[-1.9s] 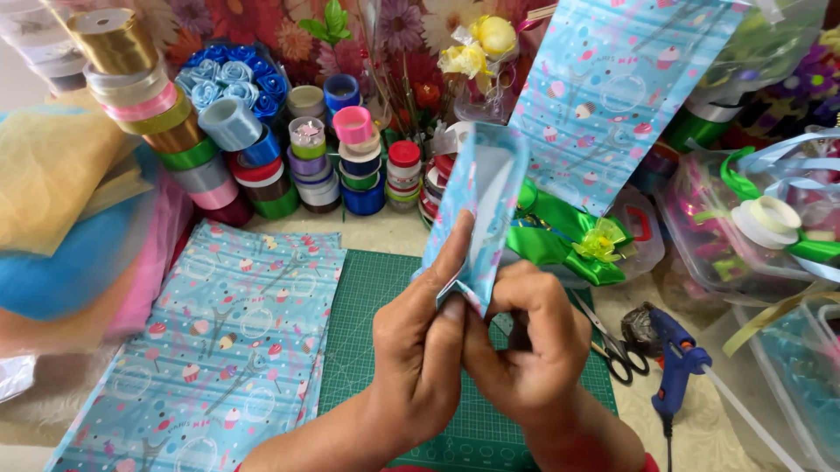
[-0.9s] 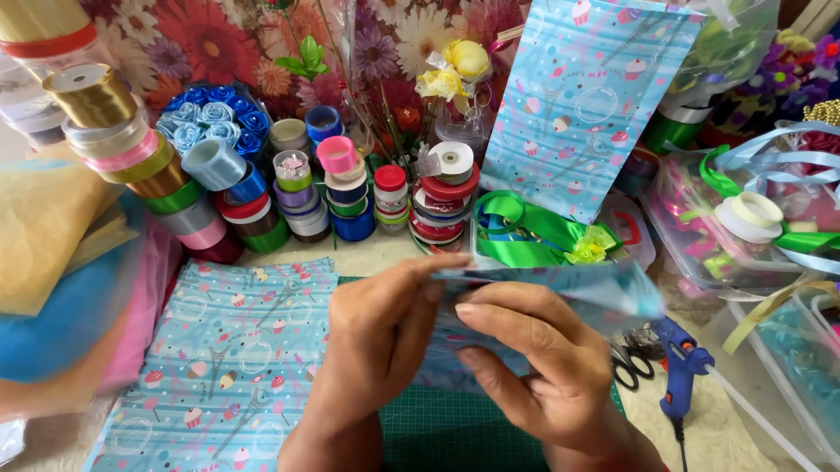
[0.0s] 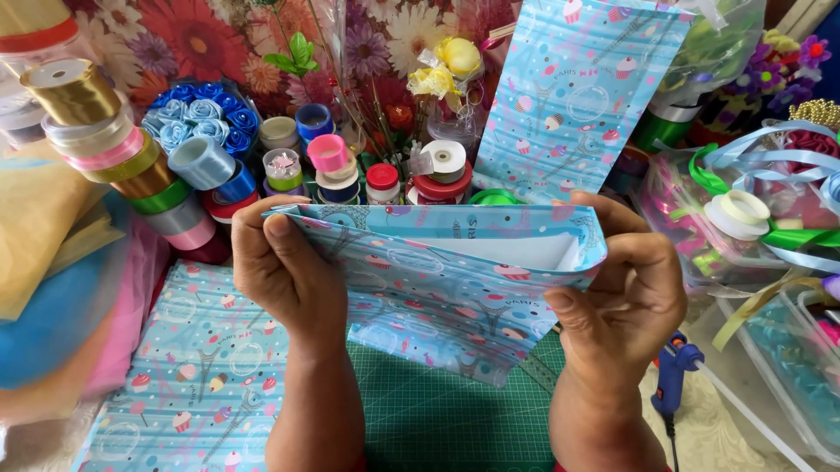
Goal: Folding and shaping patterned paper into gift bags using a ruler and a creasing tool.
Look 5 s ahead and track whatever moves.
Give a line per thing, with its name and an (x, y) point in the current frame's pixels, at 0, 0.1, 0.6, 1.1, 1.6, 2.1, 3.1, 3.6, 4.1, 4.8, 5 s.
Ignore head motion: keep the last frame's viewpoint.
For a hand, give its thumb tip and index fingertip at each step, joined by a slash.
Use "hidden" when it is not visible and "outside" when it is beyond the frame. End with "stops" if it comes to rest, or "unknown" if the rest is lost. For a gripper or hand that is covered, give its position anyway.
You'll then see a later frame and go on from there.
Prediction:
blue patterned paper gift bag: (444, 282) (445, 285) (433, 323) (419, 336) (421, 337) (419, 315) (443, 294) (450, 289) (453, 271) (452, 278) (448, 277)
left hand: (269, 219)/(302, 209) (269, 223)/(298, 210) (282, 200)/(314, 203) (342, 191)/(357, 205) (344, 191)/(361, 200) (310, 187)/(329, 199) (319, 228)/(316, 185) (355, 243)/(349, 211) (355, 230)/(326, 221) (362, 250)/(330, 253) (367, 249)/(331, 253)
right hand: (557, 290)/(597, 258) (563, 294)/(610, 263) (583, 334)/(563, 294) (557, 378)/(522, 373) (542, 379)/(532, 380) (558, 339)/(537, 335) (599, 241)/(615, 233) (598, 228)/(630, 190) (591, 227)/(627, 216) (588, 230)/(622, 218) (573, 229)/(610, 219)

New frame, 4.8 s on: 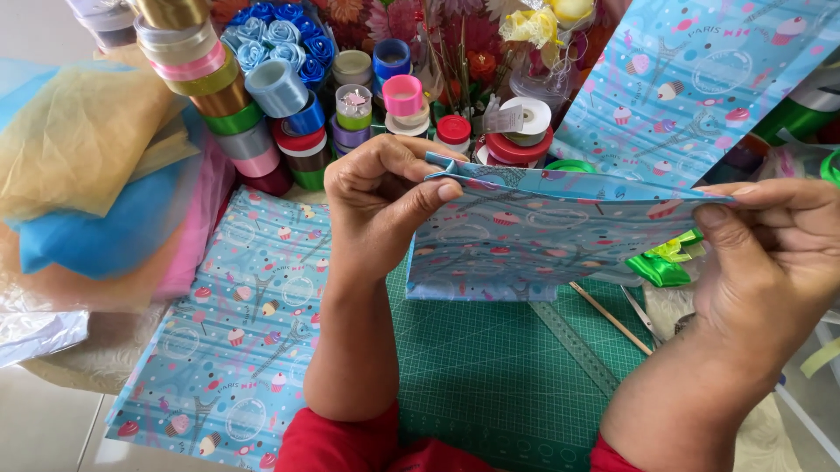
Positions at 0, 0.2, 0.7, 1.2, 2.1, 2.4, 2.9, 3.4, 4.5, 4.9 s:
blue patterned paper gift bag: (538, 233) (534, 232) (544, 236) (549, 181) (547, 174) (552, 172) (553, 170) (563, 167) (548, 246) (549, 246)
left hand: (456, 186)/(422, 184) (460, 186)/(423, 185) (499, 211)/(474, 204) (571, 235)/(569, 209) (595, 232)/(564, 176) (591, 225)/(562, 179) (587, 232)/(557, 190) (591, 249)/(575, 196) (442, 146)/(368, 72) (469, 155)/(450, 103)
right hand: (700, 206)/(750, 199) (683, 203)/(734, 198) (654, 205)/(682, 193) (584, 249)/(615, 217) (624, 207)/(604, 201) (621, 202)/(606, 202) (625, 202)/(607, 206) (638, 200)/(624, 202) (737, 209)/(766, 178) (728, 206)/(760, 202)

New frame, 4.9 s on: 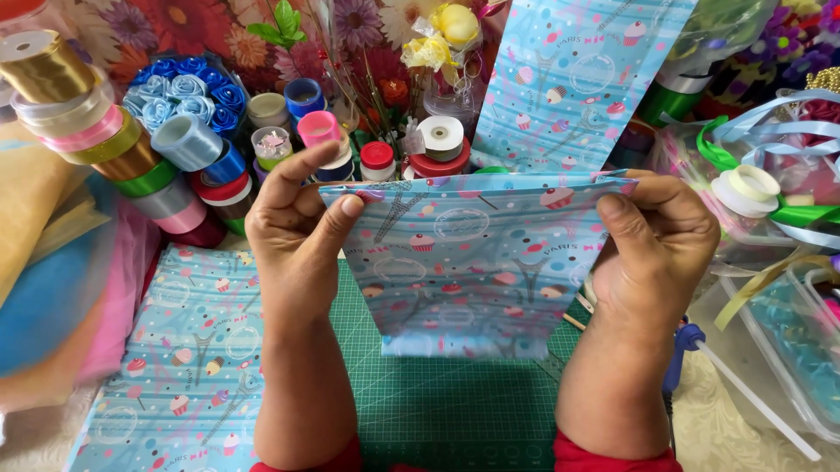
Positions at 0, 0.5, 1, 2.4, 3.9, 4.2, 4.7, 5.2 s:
blue patterned paper gift bag: (470, 260) (429, 260) (377, 302) (395, 323) (388, 318) stops
wooden creasing stick: (575, 323) (575, 323) (575, 323) (575, 323) (519, 411) (517, 410) (513, 403) (511, 394)
left hand: (359, 192)/(334, 146) (350, 229)/(355, 205) (321, 449)/(327, 433) (380, 436)/(384, 384) (440, 450)/(447, 437) (444, 450)/(449, 435) (442, 463)/(449, 437) (437, 321)/(456, 302)
right hand: (606, 200)/(632, 192) (531, 226)/(538, 211) (476, 416)/(477, 416) (472, 465)/(465, 427) (483, 407)/(469, 408) (472, 400)/(466, 404) (470, 390)/(462, 394) (467, 383)/(466, 382)

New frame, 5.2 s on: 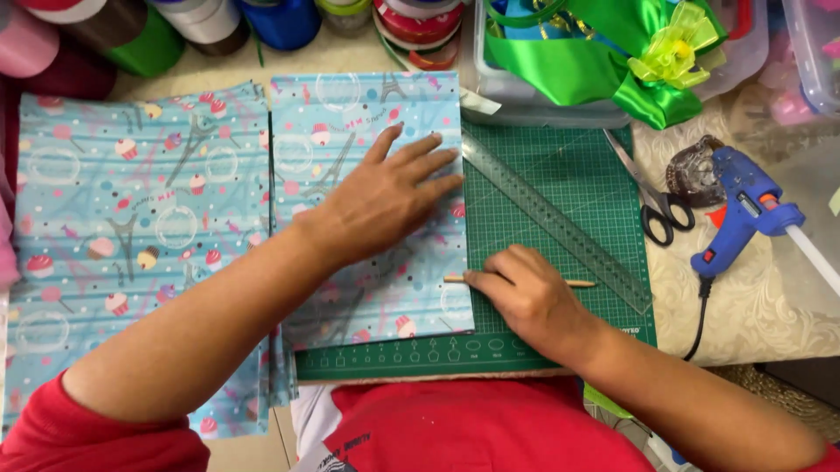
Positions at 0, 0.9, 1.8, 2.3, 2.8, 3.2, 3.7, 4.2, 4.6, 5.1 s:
blue patterned paper gift bag: (373, 210) (373, 210) (376, 223) (375, 221) (376, 220) (373, 220) (373, 220) (378, 210) (377, 218) (314, 192)
wooden creasing stick: (520, 281) (508, 182) (512, 209) (508, 185) (498, 171) (469, 141) (479, 176) (512, 295) (518, 325) (549, 297)
clear plastic ruler: (551, 219) (564, 198) (558, 193) stops
left hand: (434, 203)/(460, 178) (442, 263)/(434, 156) (417, 109)/(410, 102) (390, 123)/(412, 107) (412, 172)/(420, 114) (393, 173)/(333, 92) (384, 185)/(373, 115) (407, 129)/(402, 121) (400, 142)/(395, 95) (271, 94)/(265, 52)
right hand: (472, 282)/(470, 277) (468, 174)/(464, 170) (468, 202)/(461, 193) (469, 164)/(461, 167) (470, 155)/(463, 148) (441, 110)/(436, 114) (446, 160)/(432, 157) (473, 295)/(461, 294) (479, 330)/(470, 328) (512, 297)/(503, 279)

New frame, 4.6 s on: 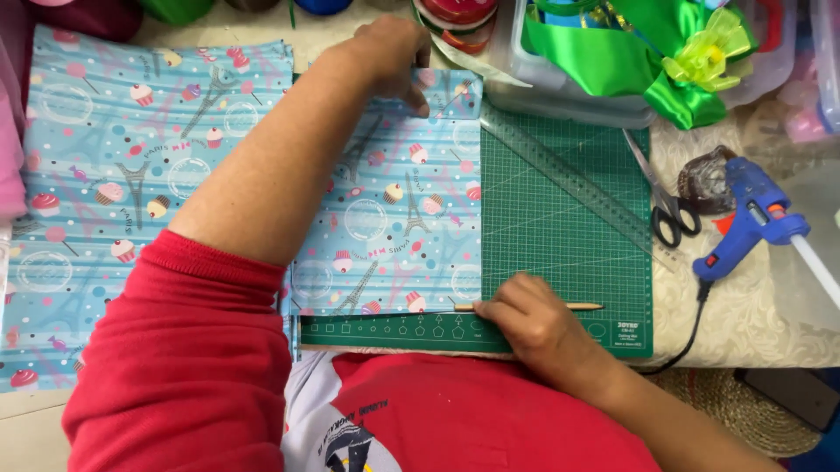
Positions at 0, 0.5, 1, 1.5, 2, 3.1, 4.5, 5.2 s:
blue patterned paper gift bag: (391, 194) (344, 154) (362, 205) (393, 200) (393, 203) (398, 213) (618, 204) (535, 184)
wooden creasing stick: (529, 307) (658, 351) (536, 339) (436, 338) (561, 270) hidden hidden hidden
left hand: (422, 119)/(422, 71) (314, 48)/(310, 5) (316, 258)/(160, 210) (344, 264)/(336, 222) (405, 303)/(367, 225) (376, 292)/(324, 208) (455, 227)/(471, 170) outside/(367, 25)
right hand: (489, 310)/(479, 307) (526, 279)/(519, 261) (509, 250)/(502, 244) (395, 335)/(397, 326) (522, 244)/(503, 241) (502, 205)/(531, 162) (819, 165)/(826, 139) (790, 59)/(806, 35)

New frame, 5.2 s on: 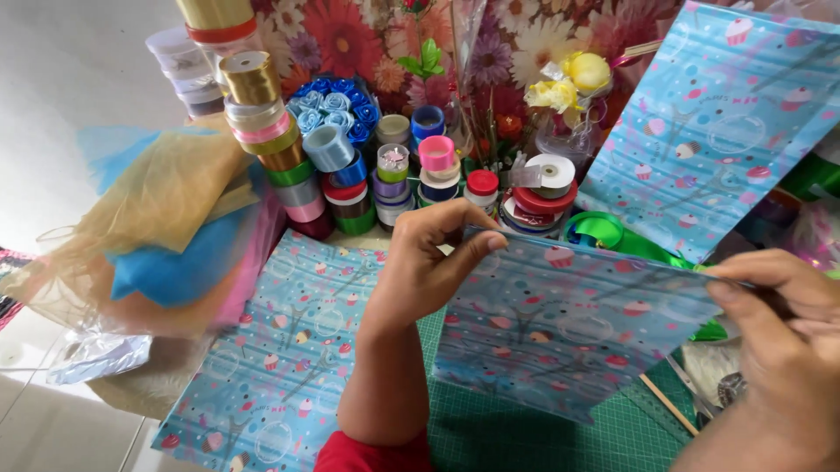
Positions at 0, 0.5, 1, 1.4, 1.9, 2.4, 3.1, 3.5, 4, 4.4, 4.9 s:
blue patterned paper gift bag: (564, 317) (561, 301) (586, 256) (601, 253) (623, 222) (653, 200) (665, 174) (681, 175) (681, 166) (670, 147) (584, 152)
left hand: (504, 238)/(496, 244) (508, 235)/(500, 203) (516, 220)/(502, 222) (521, 229)/(522, 223) (514, 219)/(519, 210) (526, 231)/(498, 229) (522, 217)/(521, 218) (517, 271)/(540, 195) (532, 222)/(534, 203) (529, 230)/(525, 190) (483, 179)/(481, 146)
right hand: (716, 283)/(719, 273) (702, 266)/(708, 255) (760, 238)/(769, 235) (748, 240)/(770, 268) (742, 238)/(758, 247) (774, 237)/(786, 224) (747, 232)/(757, 253) (783, 230)/(792, 267) (753, 259)/(777, 192) (667, 240)/(710, 217) (626, 268)/(649, 237)

